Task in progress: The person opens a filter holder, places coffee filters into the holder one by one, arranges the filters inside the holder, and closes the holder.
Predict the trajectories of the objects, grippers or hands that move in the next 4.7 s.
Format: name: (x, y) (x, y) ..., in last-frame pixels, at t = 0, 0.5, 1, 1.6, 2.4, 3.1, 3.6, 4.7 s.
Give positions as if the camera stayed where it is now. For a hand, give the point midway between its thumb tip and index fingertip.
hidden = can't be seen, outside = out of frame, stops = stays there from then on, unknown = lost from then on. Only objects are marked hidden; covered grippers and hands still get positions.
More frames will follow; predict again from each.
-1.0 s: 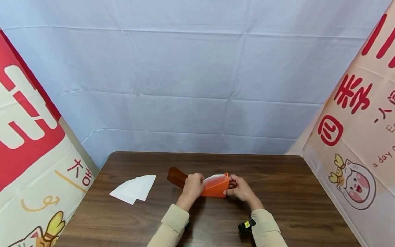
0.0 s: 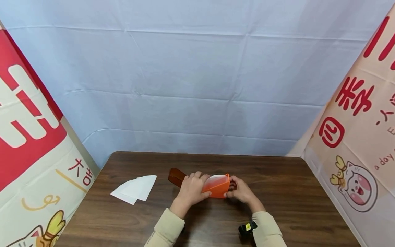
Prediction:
left hand: (215, 184) (214, 184) (210, 180) (201, 176) (187, 176) (179, 176) (169, 177) (156, 180)

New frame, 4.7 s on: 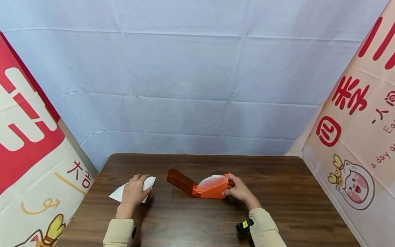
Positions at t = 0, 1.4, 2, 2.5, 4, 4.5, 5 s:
white paper coffee filter: (149, 183) (144, 187) (145, 187) (145, 186) (143, 179) (142, 171) (145, 171)
left hand: (155, 181) (144, 180) (143, 184) (143, 182) (139, 177) (139, 169) (140, 170)

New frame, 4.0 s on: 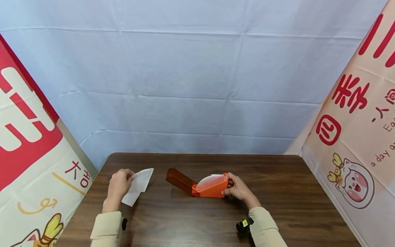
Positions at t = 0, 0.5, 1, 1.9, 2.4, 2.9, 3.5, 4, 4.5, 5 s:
white paper coffee filter: (141, 179) (141, 171) (143, 171) (155, 165) (161, 163) (170, 162) (180, 163) (186, 166) (192, 167) (197, 170)
left hand: (138, 176) (138, 169) (140, 169) (152, 165) (158, 164) (166, 164) (175, 164) (181, 166) (187, 166) (193, 168)

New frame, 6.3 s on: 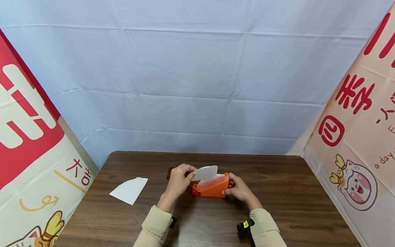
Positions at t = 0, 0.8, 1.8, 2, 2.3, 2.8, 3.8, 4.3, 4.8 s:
white paper coffee filter: (206, 174) (210, 175) (212, 178) (213, 179) (212, 178) (212, 179) (212, 179) hidden hidden
left hand: (201, 172) (206, 172) (210, 177) (211, 178) (210, 179) (210, 180) (211, 179) (213, 182) (207, 184)

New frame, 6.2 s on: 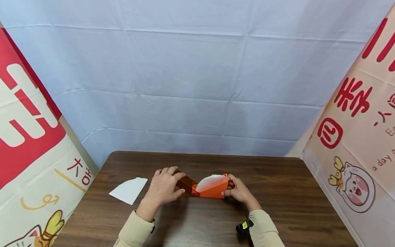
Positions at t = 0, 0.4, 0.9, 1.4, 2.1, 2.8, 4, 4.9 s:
left hand: (189, 182) (182, 181) (175, 180) (168, 179) (159, 180) (152, 181) (142, 183) (139, 183)

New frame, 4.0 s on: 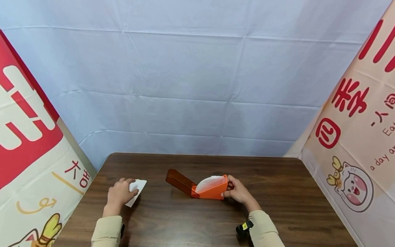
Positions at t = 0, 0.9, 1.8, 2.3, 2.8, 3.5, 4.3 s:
white paper coffee filter: (135, 191) (135, 191) (132, 195) (133, 195) (133, 193) (133, 175) (136, 173)
left hand: (141, 185) (138, 184) (130, 185) (132, 186) (130, 186) (131, 173) (134, 172)

